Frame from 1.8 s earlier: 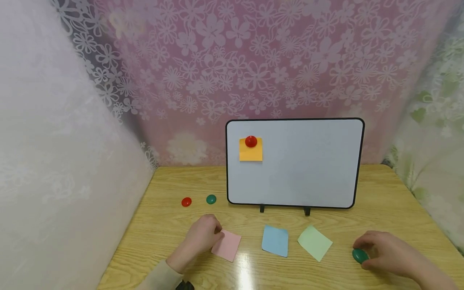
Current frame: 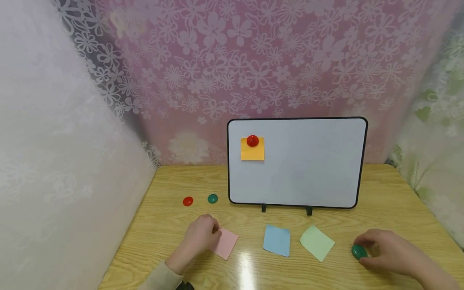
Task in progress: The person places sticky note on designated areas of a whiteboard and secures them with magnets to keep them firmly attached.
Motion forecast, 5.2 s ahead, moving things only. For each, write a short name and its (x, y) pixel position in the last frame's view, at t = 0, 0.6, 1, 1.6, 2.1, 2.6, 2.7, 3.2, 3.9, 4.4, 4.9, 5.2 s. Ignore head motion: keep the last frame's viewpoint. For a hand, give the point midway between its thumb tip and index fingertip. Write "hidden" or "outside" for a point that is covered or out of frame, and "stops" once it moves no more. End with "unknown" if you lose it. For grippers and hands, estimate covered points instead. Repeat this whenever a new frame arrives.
pink sticky note: (224, 243) (219, 241) (218, 238) (222, 234) (224, 232) (224, 231) (224, 230) (225, 229) (232, 226) (239, 221) (248, 215) (254, 212)
round green magnet: (359, 251) (353, 245) (351, 244) (348, 239) (344, 235) (339, 231) (339, 230) (334, 226) (328, 220) (323, 214) (319, 209) (315, 208)
left hand: (223, 232) (221, 228) (221, 225) (223, 222) (223, 221) (223, 220) (223, 220) (224, 218) (231, 215) (238, 211) (247, 205) (253, 202)
right hand: (360, 252) (355, 246) (353, 245) (350, 240) (346, 236) (341, 233) (339, 232) (335, 228) (328, 220) (324, 215) (321, 211) (318, 210)

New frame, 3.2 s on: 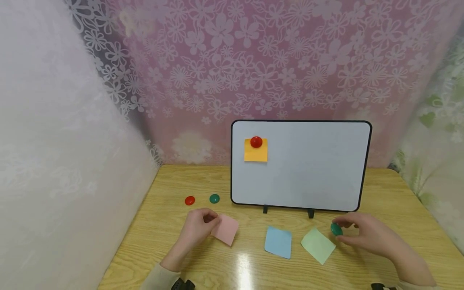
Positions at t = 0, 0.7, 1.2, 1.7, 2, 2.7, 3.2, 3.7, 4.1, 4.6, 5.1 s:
pink sticky note: (226, 230) (233, 226) (240, 222) (250, 216) (256, 213) (269, 209) (277, 204) (280, 200) (283, 195) (285, 194) (288, 190)
round green magnet: (336, 230) (330, 223) (325, 217) (321, 212) (318, 211) (314, 207) (315, 200) (313, 195) (314, 190) (315, 188) (308, 182)
left hand: (225, 218) (233, 216) (240, 211) (250, 206) (255, 203) (267, 199) (273, 195) (277, 191) (280, 187) (282, 187) (285, 183)
right hand: (337, 231) (330, 223) (326, 218) (324, 214) (321, 212) (317, 208) (318, 203) (316, 197) (317, 192) (318, 189) (312, 183)

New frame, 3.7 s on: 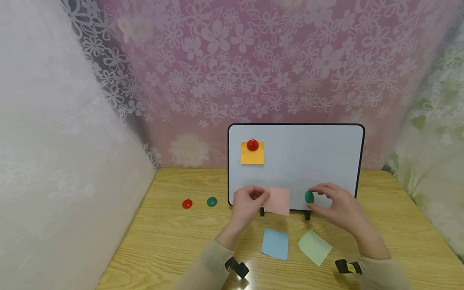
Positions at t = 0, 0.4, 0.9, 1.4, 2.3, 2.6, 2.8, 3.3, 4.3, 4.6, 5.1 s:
pink sticky note: (277, 201) (279, 196) (282, 196) (285, 192) (287, 184) (287, 181) (288, 179) (290, 176) (289, 165) (289, 161) (290, 157)
round green magnet: (309, 197) (310, 192) (311, 189) (304, 184) (303, 177) (302, 175) (301, 174) (302, 171) (298, 160) (296, 156) (296, 150)
left hand: (274, 193) (276, 189) (278, 189) (281, 185) (284, 177) (285, 174) (285, 173) (288, 170) (287, 158) (288, 153) (290, 149)
right hand: (312, 199) (313, 194) (314, 191) (308, 185) (307, 178) (306, 177) (305, 176) (307, 172) (304, 161) (302, 156) (301, 151)

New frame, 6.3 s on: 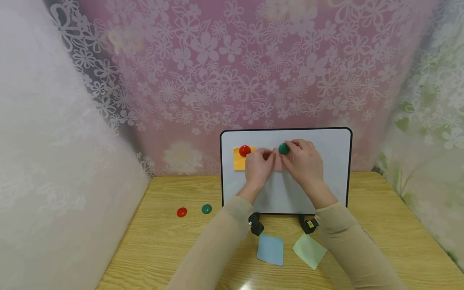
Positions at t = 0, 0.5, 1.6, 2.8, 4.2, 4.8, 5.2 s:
left hand: (279, 153) (279, 152) (276, 157) (274, 194) (251, 236) (229, 235) (215, 229)
right hand: (288, 149) (288, 148) (290, 153) (288, 186) (280, 222) (289, 226) (299, 228)

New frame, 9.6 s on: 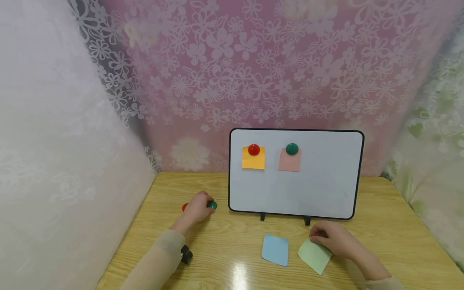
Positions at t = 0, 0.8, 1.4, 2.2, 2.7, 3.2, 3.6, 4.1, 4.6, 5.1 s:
light green sticky note: (315, 255) (313, 254) (312, 253) (311, 253) (309, 250) (307, 247) (304, 244) (302, 242) (299, 239) (297, 232)
right hand: (313, 238) (314, 237) (315, 238) (316, 236) (315, 233) (315, 231) (314, 230) (313, 228) (311, 226) (310, 221)

